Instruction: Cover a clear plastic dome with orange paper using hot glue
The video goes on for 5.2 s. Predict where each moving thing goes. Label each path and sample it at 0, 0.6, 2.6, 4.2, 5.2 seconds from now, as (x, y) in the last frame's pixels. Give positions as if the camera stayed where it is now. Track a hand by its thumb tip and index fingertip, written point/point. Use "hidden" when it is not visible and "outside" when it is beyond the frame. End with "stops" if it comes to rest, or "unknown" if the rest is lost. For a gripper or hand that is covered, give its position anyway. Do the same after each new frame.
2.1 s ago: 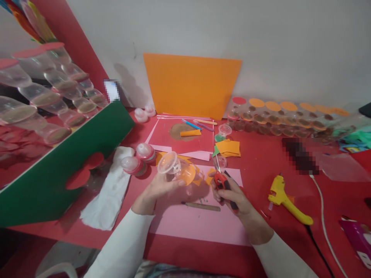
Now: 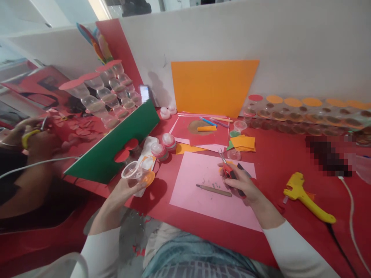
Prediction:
red and black scissors: (228, 170) (231, 178) hidden (237, 200) (237, 200)
white tissue: (146, 153) (146, 153) (169, 162) (156, 178) (125, 175)
right hand: (223, 179)/(219, 166) (225, 185)/(224, 168) (221, 193)/(228, 164) (224, 187)/(215, 182) (228, 186)/(222, 186)

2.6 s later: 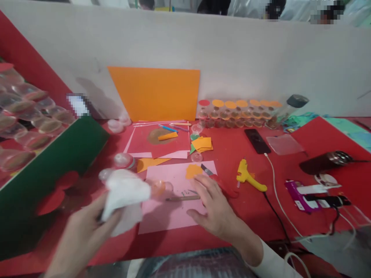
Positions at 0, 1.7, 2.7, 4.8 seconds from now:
white tissue: (125, 197) (114, 222) (59, 233) (77, 225)
left hand: (119, 210)/(121, 206) (115, 209)/(115, 215) (52, 234)/(43, 232) (70, 233)/(56, 239)
right hand: (188, 209)/(189, 179) (190, 200)/(182, 198) (195, 196)/(190, 196) (199, 191)/(195, 191)

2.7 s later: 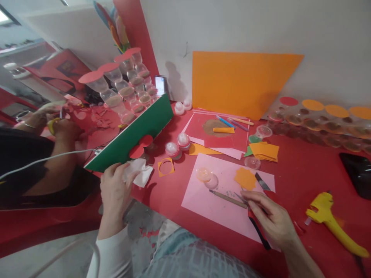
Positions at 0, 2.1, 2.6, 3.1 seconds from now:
white tissue: (139, 171) (145, 171) (155, 175) (170, 181)
left hand: (134, 169)/(130, 166) (140, 174)/(133, 173) unknown
right hand: (247, 199)/(239, 196) (253, 196)/(246, 194) (252, 194)/(245, 193) (240, 199)/(229, 186)

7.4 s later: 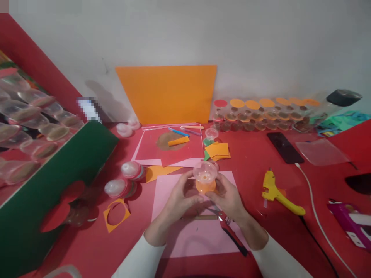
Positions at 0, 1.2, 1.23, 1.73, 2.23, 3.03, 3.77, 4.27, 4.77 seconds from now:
clear plastic dome piece with orange paper base: (205, 176) (204, 185) (205, 185) (209, 191) (209, 190) (182, 179) (206, 200) (210, 203) (213, 211)
left hand: (207, 195)/(199, 172) (204, 193)/(197, 182) (203, 193)/(197, 182) (207, 197)/(206, 184) (207, 198)/(205, 184) (191, 183)/(188, 175) (210, 213)/(206, 193) (212, 214)/(209, 195) (212, 223)/(212, 201)
right hand: (203, 191)/(204, 174) (203, 193)/(200, 178) (202, 193)/(201, 178) (202, 194)/(201, 186) (203, 193)/(200, 185) (208, 166)/(199, 161) (185, 161)/(184, 157) (185, 163)/(184, 156) (189, 158)/(189, 163)

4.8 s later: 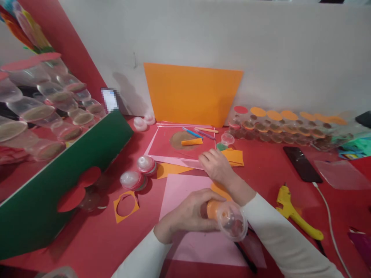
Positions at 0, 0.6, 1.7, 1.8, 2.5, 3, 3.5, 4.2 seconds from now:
clear plastic dome piece with orange paper base: (228, 218) (228, 227) (218, 196) (219, 196) (223, 199) (222, 200) (221, 197) (216, 191)
red paper strip: (191, 164) (184, 175) (191, 171) stops
left hand: (226, 230)/(225, 207) (226, 241)/(227, 214) (216, 201)/(213, 182) (216, 201)/(213, 183) (218, 204)/(217, 190) (217, 205)/(216, 190) (215, 208)/(216, 189) (217, 199)/(216, 185)
right hand: (201, 160)/(201, 164) (204, 182)/(200, 188) (229, 195)/(219, 179) (220, 202)/(216, 179) (215, 200)/(214, 186) (215, 202)/(214, 187) (214, 201)/(215, 188) (223, 194)/(222, 183)

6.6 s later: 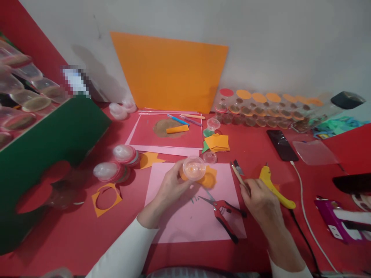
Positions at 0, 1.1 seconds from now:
right hand: (244, 182)/(242, 186) (208, 177)/(199, 175)

